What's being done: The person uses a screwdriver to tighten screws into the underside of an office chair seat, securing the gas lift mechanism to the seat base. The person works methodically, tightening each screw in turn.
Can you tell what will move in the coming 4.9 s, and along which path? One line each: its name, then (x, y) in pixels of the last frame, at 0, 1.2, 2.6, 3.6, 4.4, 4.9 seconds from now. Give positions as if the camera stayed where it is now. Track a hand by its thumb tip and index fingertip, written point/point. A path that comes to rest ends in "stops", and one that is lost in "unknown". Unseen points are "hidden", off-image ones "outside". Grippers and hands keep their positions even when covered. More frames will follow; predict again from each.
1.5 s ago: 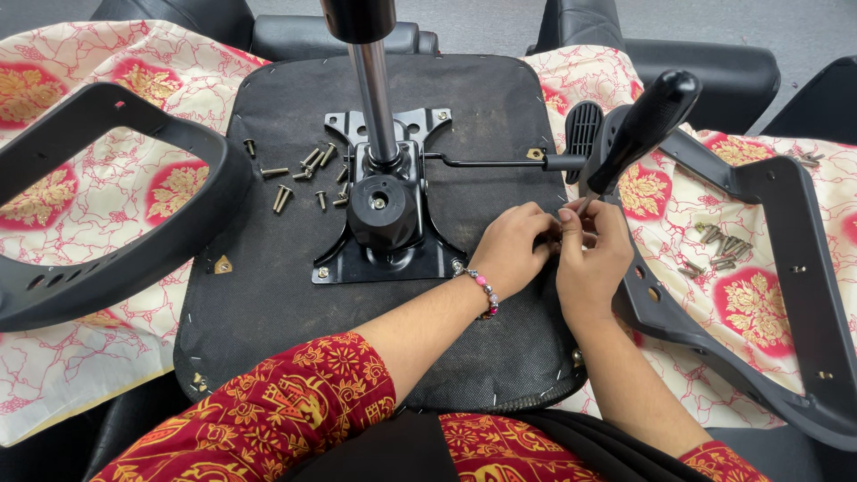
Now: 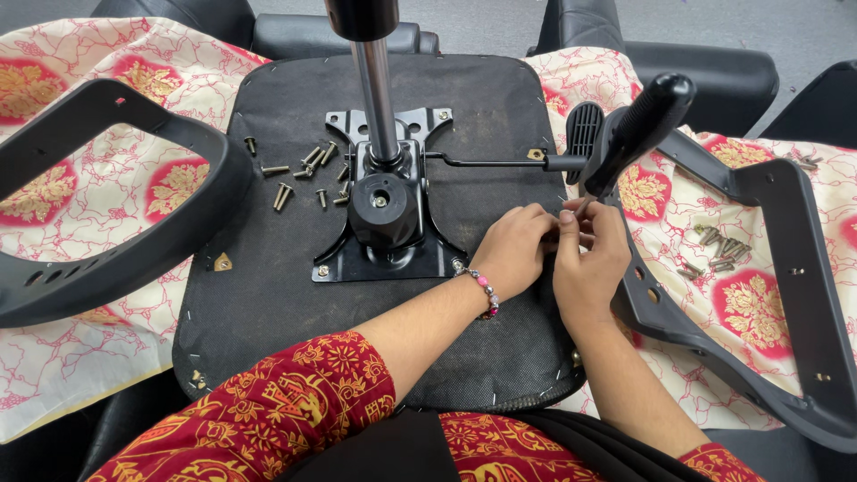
black-handled screwdriver: (621, 153) (610, 157) (610, 155) (594, 154) (604, 154) (605, 160)

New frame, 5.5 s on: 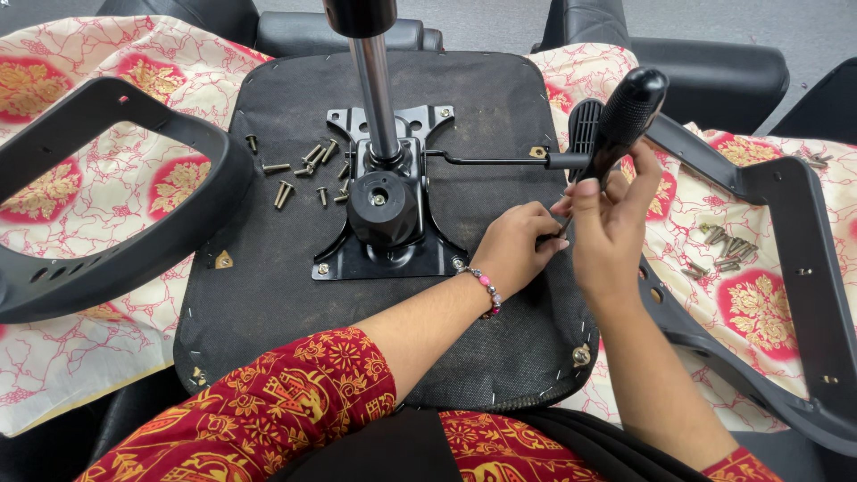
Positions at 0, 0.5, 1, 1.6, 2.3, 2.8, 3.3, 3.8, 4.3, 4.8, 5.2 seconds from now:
black-handled screwdriver: (607, 147) (592, 150) (580, 149) (620, 159) (614, 160) (610, 146) (645, 146) (583, 151) (585, 140) (583, 145) (652, 178)
left hand: (564, 242)/(559, 233) (566, 251)/(563, 235) (562, 248)/(557, 237) (571, 255)/(563, 223) (570, 244)/(569, 225) (577, 246)/(561, 237) (578, 243)/(555, 244) (576, 242)/(559, 239) (579, 242)/(553, 245) (580, 256)/(545, 245) (576, 252)/(552, 247)
right hand: (584, 185)/(615, 150) (583, 180)/(579, 173) (548, 178)/(563, 163) (581, 182)/(581, 183) (569, 175)/(576, 185) (569, 160)/(576, 190) (613, 118)/(593, 171) (545, 152)/(550, 157) (565, 181)/(557, 174) (537, 160)/(561, 185) (619, 148)/(605, 187)

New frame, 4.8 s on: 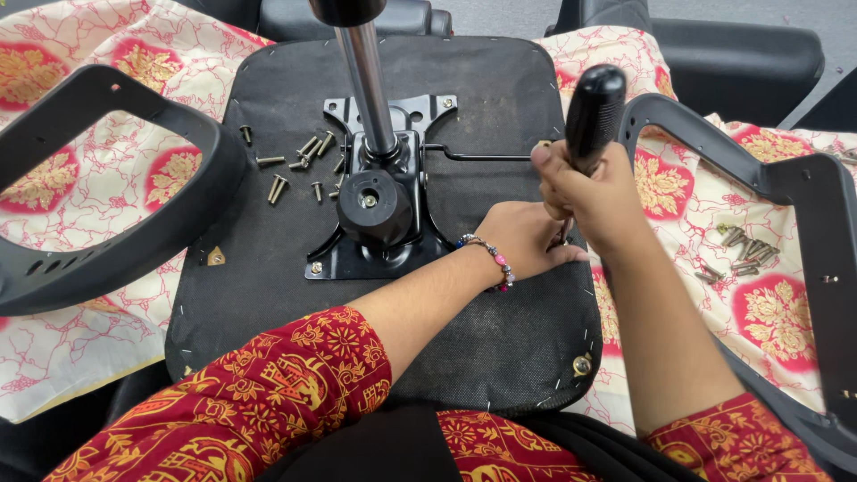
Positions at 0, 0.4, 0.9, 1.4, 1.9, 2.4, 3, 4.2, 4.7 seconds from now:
black-handled screwdriver: (584, 145) (656, 182) (583, 146) (596, 169) (650, 178) (621, 166) (633, 160) (649, 158) (669, 210)
left hand: (579, 258)/(544, 245) (576, 254)/(552, 247) (581, 251)/(549, 245) (578, 246)/(553, 240) (579, 246)/(556, 242) (573, 242)/(559, 238) (568, 244)/(552, 243) (569, 244)/(556, 237) (578, 245)/(552, 245)
right hand: (535, 159)/(560, 186) (622, 149)/(606, 189) (555, 185)/(548, 176) (544, 207)/(547, 217) (607, 142)/(601, 165) (551, 210)/(520, 161) (582, 140)/(574, 157) (602, 142)/(590, 164) (637, 172)/(618, 194)

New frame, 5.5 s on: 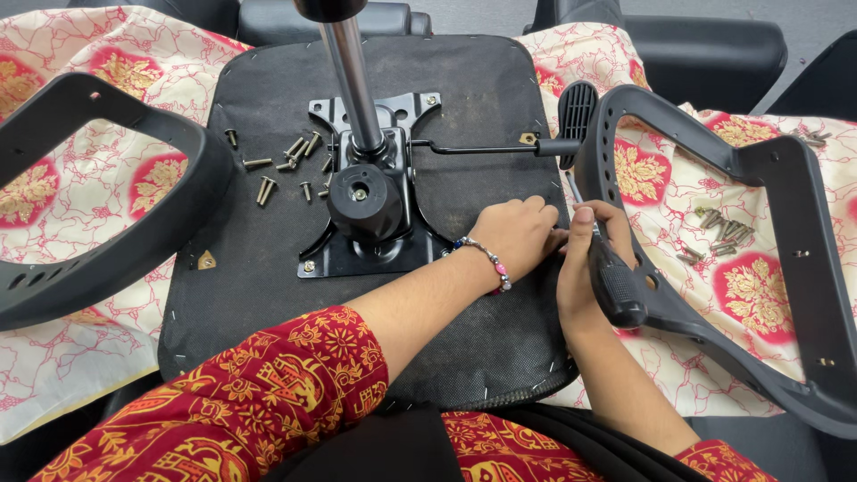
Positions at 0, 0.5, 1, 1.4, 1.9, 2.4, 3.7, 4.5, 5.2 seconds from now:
black-handled screwdriver: (603, 257) (595, 253) (603, 258) (649, 250) (619, 190) (617, 183) (573, 150) (629, 149) (596, 128)
left hand: (558, 234)/(542, 226) (550, 236)/(567, 222) (550, 239)/(559, 232) (554, 236)/(543, 223) (553, 234)/(537, 228) (552, 232)/(539, 226) (557, 231)/(538, 226) (557, 234)/(548, 216) (570, 237)/(544, 226)
right hand: (582, 210)/(580, 211) (568, 215)/(583, 212) (576, 215)/(582, 216) (619, 199)/(600, 227) (580, 162)/(572, 207) (578, 159)/(573, 205) (579, 174)/(562, 152) (623, 137)/(589, 182) (613, 136)/(561, 140)

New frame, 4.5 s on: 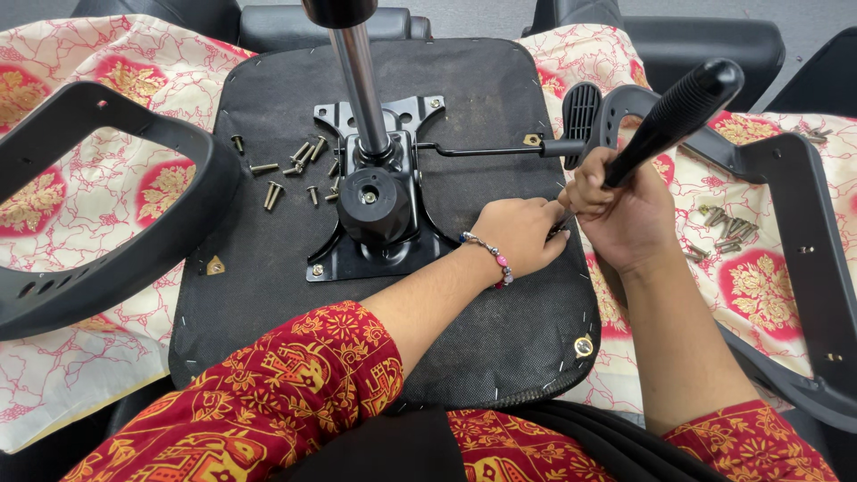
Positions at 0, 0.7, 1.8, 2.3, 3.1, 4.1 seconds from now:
black-handled screwdriver: (639, 149) (606, 129) (583, 135) (581, 135) (575, 139) (581, 147)
left hand: (565, 235)/(555, 216) (578, 238)/(551, 227) (572, 238)/(539, 235) (568, 236)/(545, 229) (565, 237)/(541, 235) (564, 238)/(543, 227)
right hand: (633, 137)/(599, 183) (624, 136)/(570, 141) (602, 141)/(560, 151) (613, 138)/(562, 157) (594, 152)/(554, 164) (604, 148)/(556, 169)

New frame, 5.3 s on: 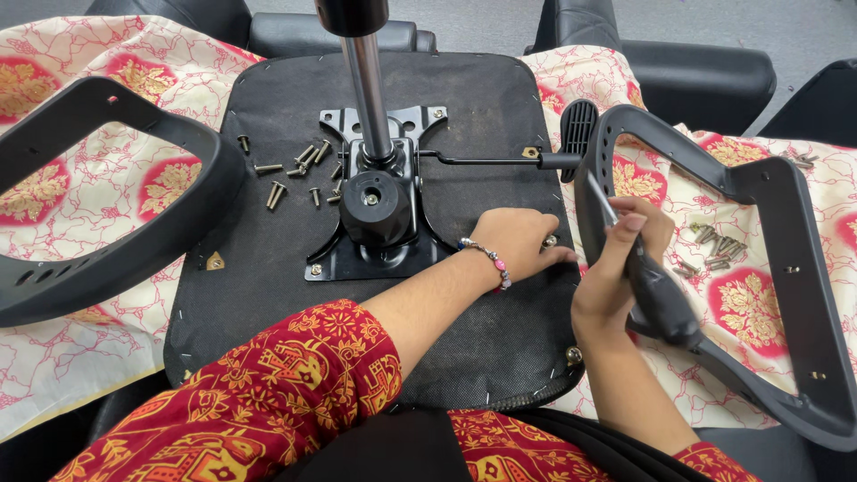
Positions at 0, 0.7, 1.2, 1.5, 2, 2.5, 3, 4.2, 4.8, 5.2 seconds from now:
black-handled screwdriver: (640, 268) (594, 255) stops
left hand: (574, 256)/(544, 238) (564, 240)/(556, 228) (559, 242)/(548, 228) (549, 238)/(566, 221) (551, 248)/(557, 224) (556, 243)/(547, 225) (553, 241)/(556, 237) (558, 248)/(549, 239) (555, 246)/(553, 239) (558, 249)/(552, 228)
right hand: (634, 221)/(616, 211) (578, 212)/(585, 216) (585, 211)/(588, 217) (584, 212)/(588, 218) (583, 212)/(590, 216) (584, 212)/(591, 216) (584, 212)/(593, 207) (587, 210)/(591, 212) (583, 210)/(595, 209) (583, 210)/(588, 206)

